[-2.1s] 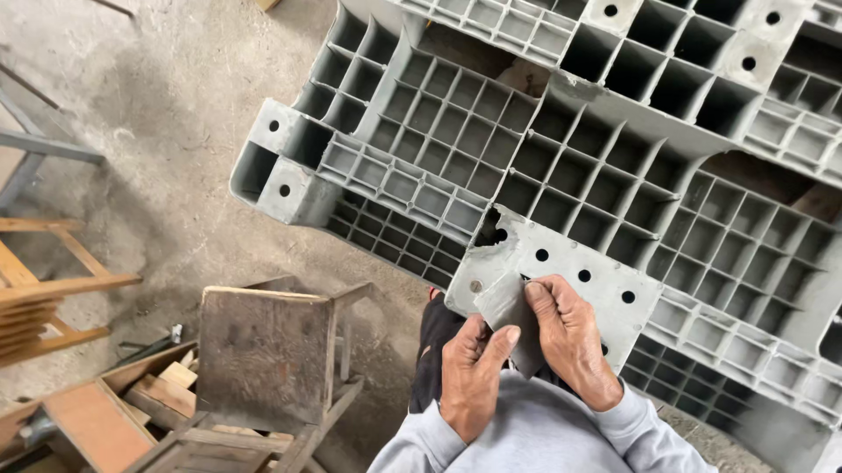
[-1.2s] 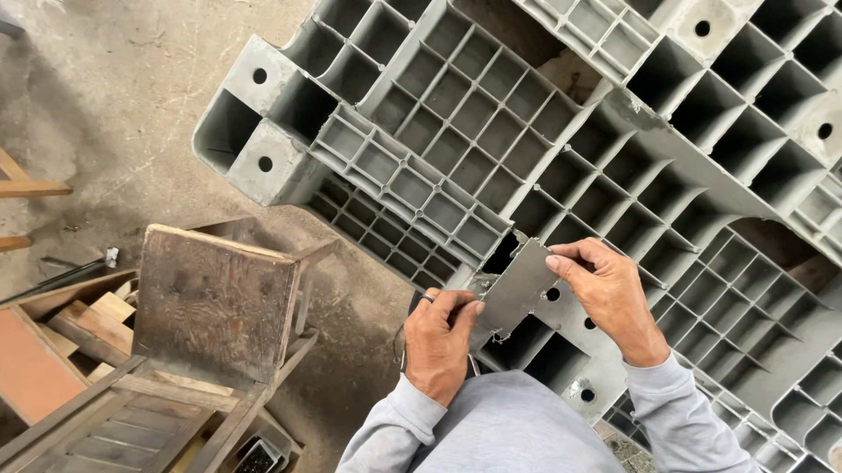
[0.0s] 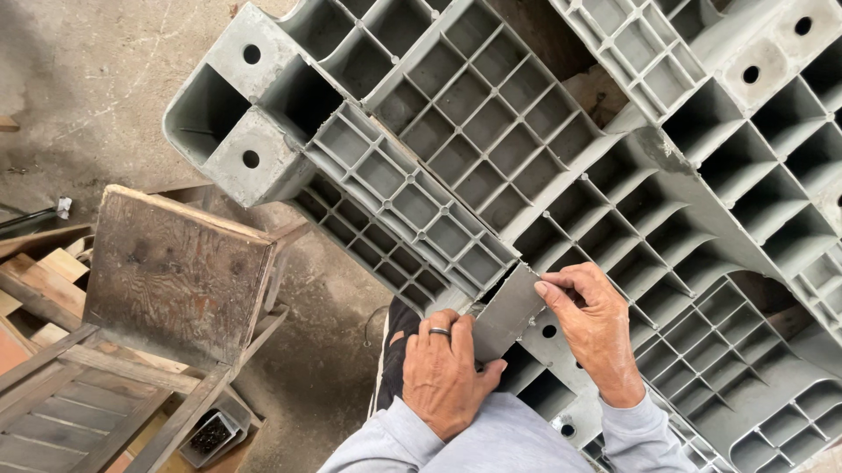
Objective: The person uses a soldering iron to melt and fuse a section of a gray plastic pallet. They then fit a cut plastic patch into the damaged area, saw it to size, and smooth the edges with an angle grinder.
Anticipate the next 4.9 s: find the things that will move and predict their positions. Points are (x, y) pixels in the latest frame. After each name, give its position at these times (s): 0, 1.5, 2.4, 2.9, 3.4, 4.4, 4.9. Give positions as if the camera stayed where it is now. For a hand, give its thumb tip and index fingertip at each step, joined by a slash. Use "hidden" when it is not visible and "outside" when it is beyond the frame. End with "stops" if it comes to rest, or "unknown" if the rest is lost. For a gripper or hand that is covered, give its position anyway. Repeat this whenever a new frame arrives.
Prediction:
gray plastic patch: (505, 314) (496, 307) (491, 302) (500, 328) (500, 326) (497, 308) (493, 302)
left hand: (499, 365)/(466, 313) (469, 308)/(455, 319) (461, 301)/(454, 308) (468, 315)/(458, 313) (460, 301)/(451, 303) (489, 357)/(458, 308) (471, 321)/(453, 304)
right hand: (540, 287)/(543, 280) (534, 279)/(539, 278) (526, 276)/(527, 264) (546, 334)/(554, 323) (548, 316)/(547, 306) (533, 282)/(529, 269) (527, 277)/(526, 258)

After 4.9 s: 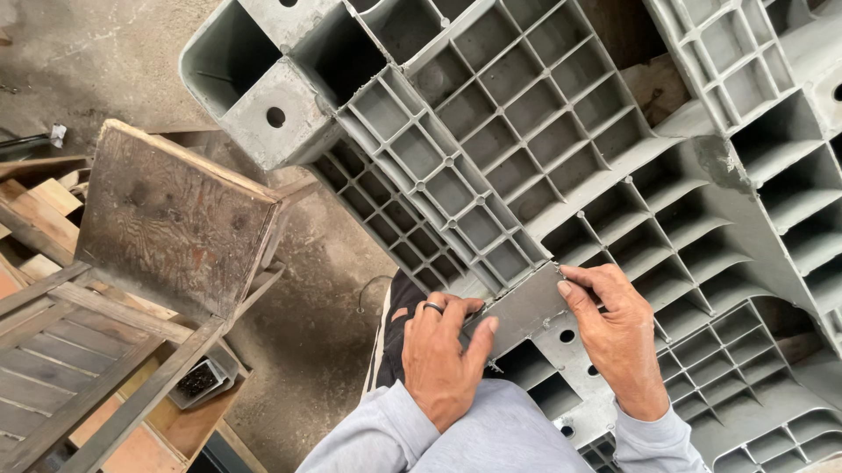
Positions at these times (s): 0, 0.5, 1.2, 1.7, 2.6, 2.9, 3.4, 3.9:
gray plastic patch: (520, 310) (518, 306) (538, 351) (576, 430) outside outside outside outside
left hand: (495, 326)/(475, 306) (487, 307)/(476, 308) (506, 330)/(495, 316) (565, 412)/(553, 380) outside outside outside outside
right hand: (559, 288)/(561, 268) (564, 282)/(580, 282) (590, 365)/(597, 319) (623, 470)/(672, 394) outside outside outside outside

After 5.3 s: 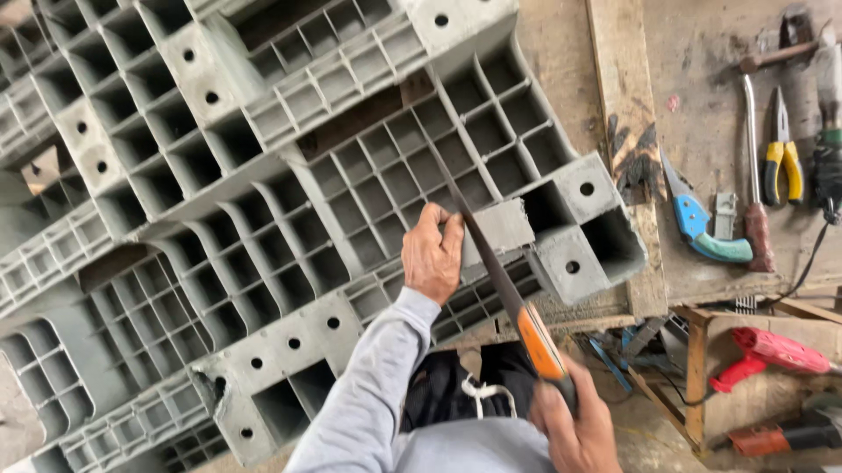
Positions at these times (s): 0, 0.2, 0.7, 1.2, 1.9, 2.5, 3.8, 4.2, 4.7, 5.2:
gray plastic patch: (492, 230) (491, 235) (490, 228) (496, 232) (494, 221) (604, 181) (615, 202) stops
orange-handled hand saw: (516, 306) (518, 315) (504, 275) (487, 245) outside (795, 324) (658, 324) (654, 330) (648, 338) (661, 315)
left hand: (459, 214)/(448, 223) (457, 216)/(446, 223) (454, 222)/(447, 228) (457, 227)/(450, 230) (494, 196)/(482, 173) (615, 227)/(621, 163) (581, 230)/(598, 199) (579, 230)/(594, 200) (582, 231)/(594, 201) (580, 215)/(599, 193)
right hand: (550, 395)/(551, 362) (547, 391)/(552, 358) (539, 379)/(540, 352) (522, 321)/(525, 287) outside/(761, 465) (751, 438)/(748, 393) (668, 438)/(668, 391) (666, 441)/(667, 396) (654, 448)/(673, 409) (656, 437)/(681, 393)

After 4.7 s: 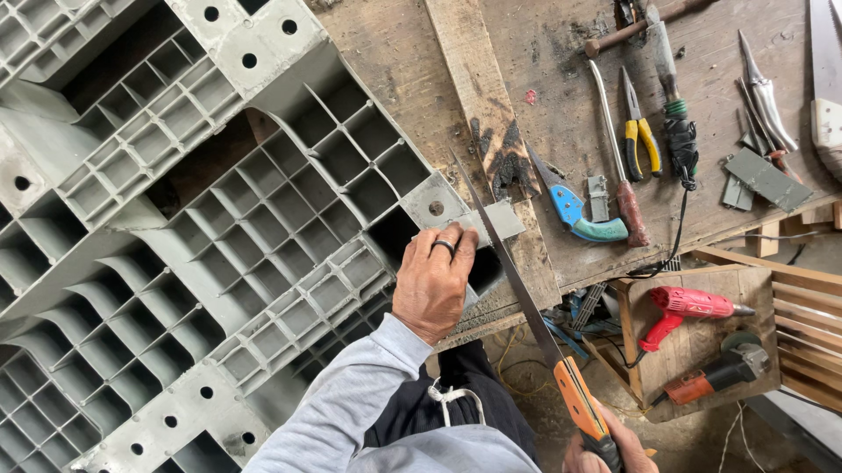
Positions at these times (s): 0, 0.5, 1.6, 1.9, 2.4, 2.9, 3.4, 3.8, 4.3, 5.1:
gray plastic patch: (487, 225) (487, 226) (483, 212) (481, 200) (481, 197) (481, 199) (480, 195) (483, 193) (486, 198) (477, 186)
orange-handled hand saw: (550, 349) (542, 336) (528, 292) (529, 298) (533, 288) (489, 203) (512, 233) (511, 225) (484, 199) (492, 207)
left hand: (464, 258)/(470, 226) (457, 244)/(470, 220) (492, 245)/(451, 199) (484, 231)/(455, 189) (483, 227)/(461, 186) (482, 226)/(457, 185) (483, 224)/(459, 182) (483, 225)/(458, 183) (483, 225)/(460, 177) (473, 211)/(451, 172)
right hand: (584, 447)/(599, 402) (575, 443)/(595, 392) (572, 374)/(578, 329) (587, 371)/(591, 334) (591, 346)/(589, 305) (526, 285)/(533, 234) (556, 296)/(557, 242) (554, 297)/(554, 244) (505, 251)/(508, 197) (528, 284)/(530, 234)

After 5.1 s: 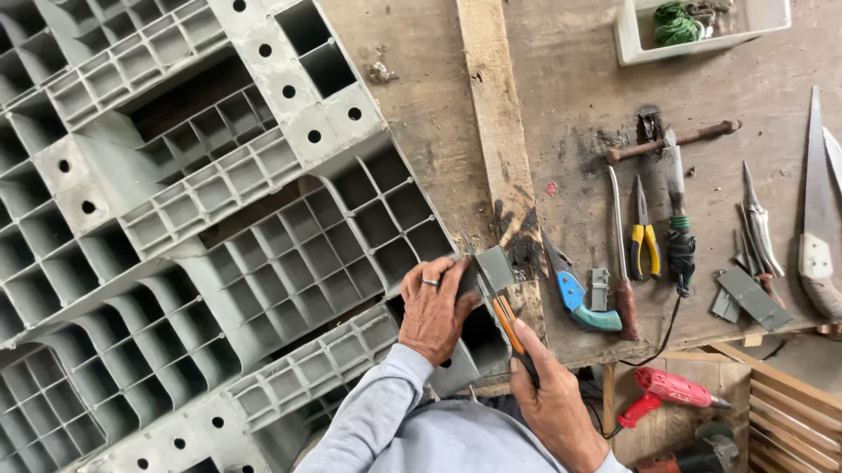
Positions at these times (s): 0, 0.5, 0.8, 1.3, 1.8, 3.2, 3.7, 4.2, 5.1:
orange-handled hand saw: (492, 292) (499, 300) (516, 313) (493, 287) (505, 308) (496, 281) (556, 397) (513, 328) (722, 350)
left hand: (475, 295)/(461, 257) (467, 256)/(439, 228) (470, 243)/(436, 211) (464, 240)/(432, 207) (467, 243)/(437, 208) (465, 240)/(435, 205) (462, 237)/(433, 197) (460, 239)/(433, 199) (464, 234)/(444, 197)
right hand: (514, 367)/(521, 323) (520, 377)/(532, 337) (552, 402)/(559, 355) (514, 344)/(522, 304) (535, 386)/(542, 337) (530, 359)/(538, 324) (573, 443)/(586, 387) (541, 421)/(552, 369) (647, 426)/(703, 408)

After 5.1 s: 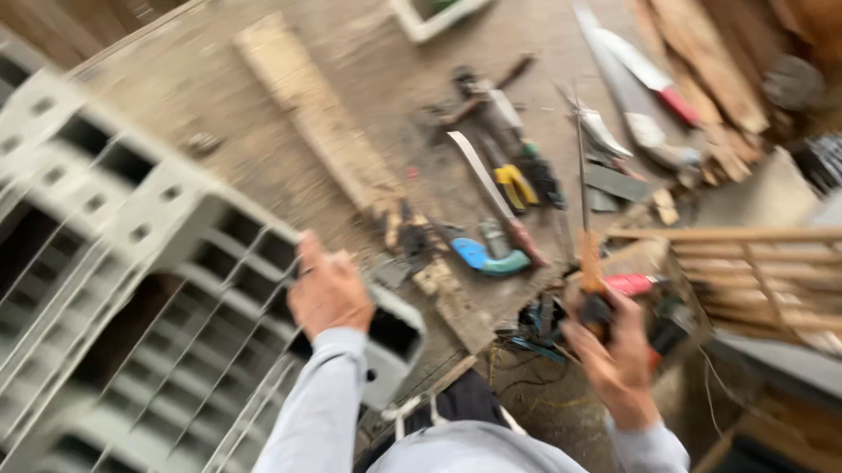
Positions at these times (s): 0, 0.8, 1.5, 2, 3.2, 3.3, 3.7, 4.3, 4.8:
gray plastic patch: hidden (356, 266) (349, 276) (380, 372) outside outside (425, 460) (650, 375) (607, 398)
orange-handled hand saw: (587, 234) (577, 145) (568, 142) stops
orange and black angle grinder: (666, 334) (666, 334) (666, 334) (666, 334) (666, 334) (666, 334) (666, 334) (676, 332) (682, 401)
left hand: (340, 253)/(305, 231) (379, 256)/(353, 276) (349, 250)/(367, 265) (363, 420)/(357, 386) outside outside (423, 450)/(425, 424) (654, 370)/(646, 353) (603, 392)/(586, 380)
right hand: (569, 328)/(598, 288) (576, 201)/(587, 190) (474, 264)/(464, 248) (398, 339)/(387, 337) outside/(339, 472) (368, 461)/(363, 462) (470, 447)/(458, 436) (638, 328)/(661, 337) (646, 391)/(630, 399)

